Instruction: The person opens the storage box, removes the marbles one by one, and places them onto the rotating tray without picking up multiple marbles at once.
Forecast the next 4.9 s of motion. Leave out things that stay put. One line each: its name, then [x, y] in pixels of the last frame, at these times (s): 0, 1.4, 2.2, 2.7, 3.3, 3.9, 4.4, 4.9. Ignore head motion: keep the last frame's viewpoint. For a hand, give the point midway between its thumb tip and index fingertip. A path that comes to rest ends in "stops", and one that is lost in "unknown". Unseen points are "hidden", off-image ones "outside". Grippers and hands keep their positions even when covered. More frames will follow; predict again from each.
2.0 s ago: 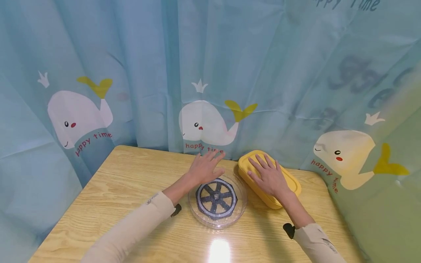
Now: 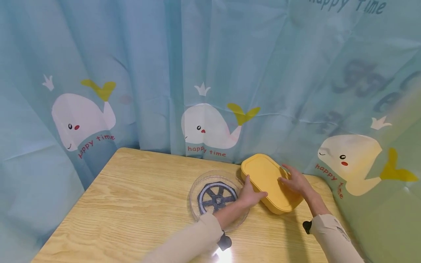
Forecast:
yellow storage box: [272, 203] [276, 202] [278, 205] [280, 209] [281, 217] [280, 220] stops
yellow box lid: [271, 183] [275, 187] [278, 191] [281, 196] [283, 204] [281, 209] stops
left hand: [256, 184] [260, 190] [260, 191] [261, 194] [261, 199] [259, 204] [258, 206] [256, 208]
right hand: [281, 172] [285, 181] [292, 188] [296, 194] [300, 205] [300, 210] stops

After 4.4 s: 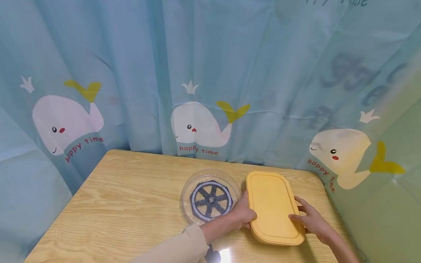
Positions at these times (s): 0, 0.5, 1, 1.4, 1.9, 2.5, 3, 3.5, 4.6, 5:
left hand: [251, 204] [249, 205] [251, 205] [251, 205] [251, 205] [257, 215] [256, 224] stops
right hand: [293, 207] [293, 205] [293, 206] [293, 207] [293, 208] [292, 208] [293, 209] [288, 210] [263, 239] [263, 238]

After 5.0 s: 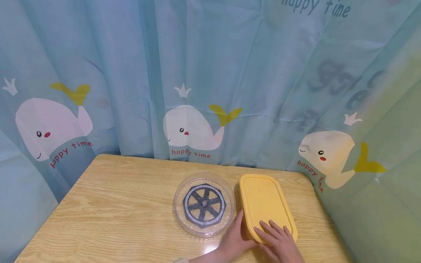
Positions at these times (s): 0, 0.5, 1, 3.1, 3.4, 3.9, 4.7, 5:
yellow box lid: [266, 207] [271, 204] [275, 197] hidden hidden hidden [307, 214] [307, 214]
left hand: [251, 226] [252, 226] [252, 226] [251, 227] [252, 226] [252, 226] [244, 231] [231, 231]
right hand: [256, 239] [267, 230] [283, 216] unknown

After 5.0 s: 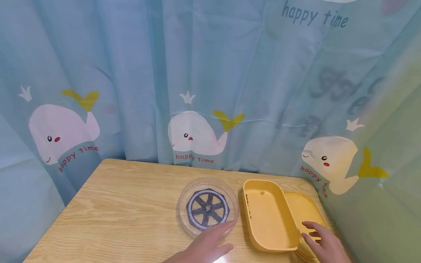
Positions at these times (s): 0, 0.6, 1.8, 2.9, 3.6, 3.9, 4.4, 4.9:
left hand: [234, 235] [208, 237] [205, 237] [209, 244] stops
right hand: [302, 231] [291, 222] [277, 205] [274, 194] [268, 196] [266, 200] [264, 197] [262, 193]

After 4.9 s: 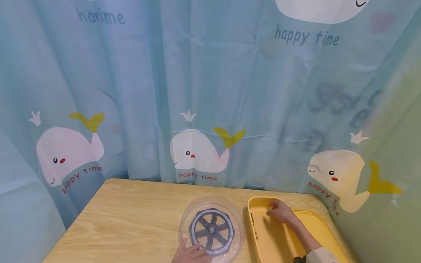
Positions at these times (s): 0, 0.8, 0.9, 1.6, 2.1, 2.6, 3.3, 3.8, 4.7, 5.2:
green glass marble: [268, 211] [269, 210] [269, 209] [263, 205] [240, 204] [219, 209] [212, 216] stops
right hand: [268, 210] [270, 212] [270, 212] [263, 207] [240, 205] [219, 211] [212, 219] stops

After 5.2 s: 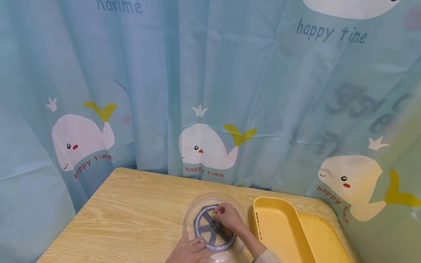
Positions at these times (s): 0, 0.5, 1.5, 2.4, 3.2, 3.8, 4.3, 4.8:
right hand: [214, 217] [215, 210] [255, 203] [262, 212] [259, 213] [258, 214] [259, 215] [261, 211]

